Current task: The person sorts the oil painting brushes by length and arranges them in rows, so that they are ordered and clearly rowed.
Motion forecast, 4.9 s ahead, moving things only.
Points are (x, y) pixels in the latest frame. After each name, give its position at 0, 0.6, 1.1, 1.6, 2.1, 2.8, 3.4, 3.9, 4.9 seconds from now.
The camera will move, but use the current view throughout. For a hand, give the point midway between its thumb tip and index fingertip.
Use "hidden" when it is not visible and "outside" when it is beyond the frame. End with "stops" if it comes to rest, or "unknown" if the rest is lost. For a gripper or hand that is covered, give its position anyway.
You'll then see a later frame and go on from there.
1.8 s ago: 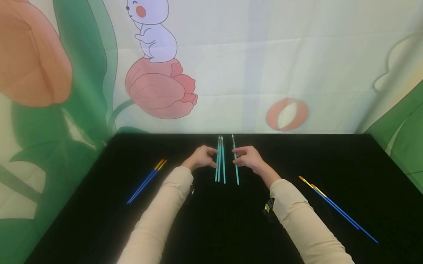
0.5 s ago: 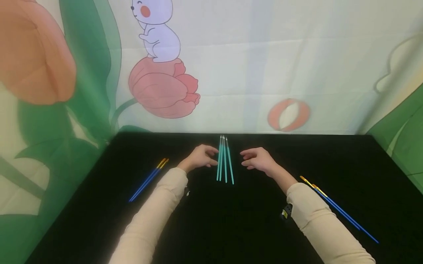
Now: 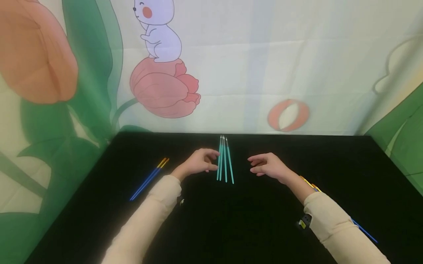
blue paintbrush with wide tip: (357, 224) (357, 224) (357, 224) (357, 224) (357, 224) (357, 224) (357, 224) (357, 224) (343, 209)
left hand: (218, 158) (214, 163) (208, 168) (202, 171) (191, 172) (176, 175) (164, 169) (159, 169) (157, 172)
right hand: (247, 162) (255, 169) (266, 175) (277, 178) (290, 180) (306, 185) (315, 187) (316, 191) (319, 189)

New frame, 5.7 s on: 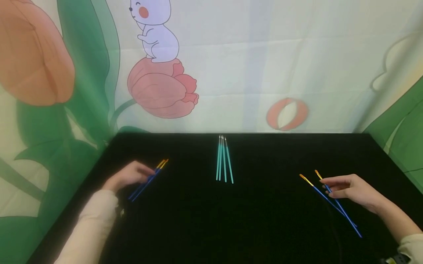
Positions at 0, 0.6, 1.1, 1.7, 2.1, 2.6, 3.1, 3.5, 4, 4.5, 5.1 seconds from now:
blue paintbrush with wide tip: (147, 179) (153, 175) (159, 178) (169, 183) (179, 190) (189, 197) (198, 199) (204, 207) (208, 211) (211, 213) (212, 213)
blue paintbrush with wide tip: (338, 204) (333, 205) (330, 207) (327, 209) (324, 209) (320, 209) (316, 207) (311, 207) (300, 207) (285, 209) (268, 210)
left hand: (156, 172) (160, 169) (167, 171) (175, 176) (184, 183) (193, 189) (202, 191) (207, 198) (212, 203) stops
right hand: (316, 182) (312, 183) (310, 185) (308, 186) (306, 187) (303, 186) (300, 185) (295, 184) (285, 184) (271, 187) (257, 190)

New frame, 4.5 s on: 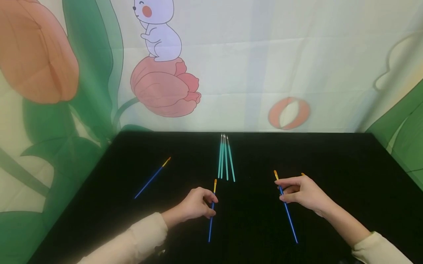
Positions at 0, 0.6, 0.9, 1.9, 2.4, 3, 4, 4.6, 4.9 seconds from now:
blue paintbrush with wide tip: (286, 207) (269, 208) (263, 208) (244, 211) (234, 214) (228, 215) stops
left hand: (217, 202) (217, 202) (217, 202) (217, 201) (218, 201) (217, 201) (213, 196) (201, 189) (197, 188)
right hand: (273, 185) (259, 188) (253, 188) (236, 190) (227, 192) (225, 193) (244, 193) (262, 188) (270, 187)

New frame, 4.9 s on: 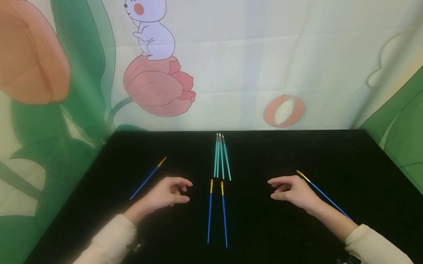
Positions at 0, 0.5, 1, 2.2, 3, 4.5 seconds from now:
blue paintbrush with narrow tip: (148, 178) (148, 178) (148, 178) (148, 178) (150, 179) (165, 177)
left hand: (193, 187) (182, 183) (174, 178) (160, 168) (158, 172) (173, 169)
right hand: (265, 185) (278, 184) (291, 181) (306, 185) (308, 183) (309, 183)

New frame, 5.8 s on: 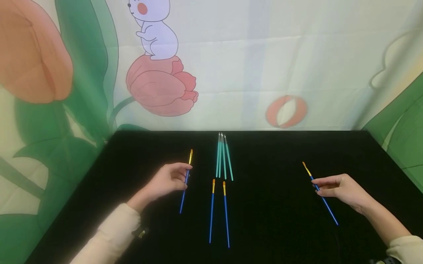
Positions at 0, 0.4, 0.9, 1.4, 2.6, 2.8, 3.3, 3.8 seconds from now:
blue paintbrush with narrow tip: (186, 181) (193, 184) (203, 189) (212, 193) (234, 204) (237, 207) (241, 209) (241, 211)
blue paintbrush with narrow tip: (321, 193) (320, 193) (318, 193) (316, 194) (309, 194) (307, 194) (297, 195) (278, 203)
left hand: (192, 173) (198, 175) (207, 179) (215, 183) (235, 194) (237, 196) (242, 198) (243, 201)
right hand: (307, 181) (306, 181) (305, 181) (303, 181) (297, 182) (296, 182) (286, 183) (269, 192)

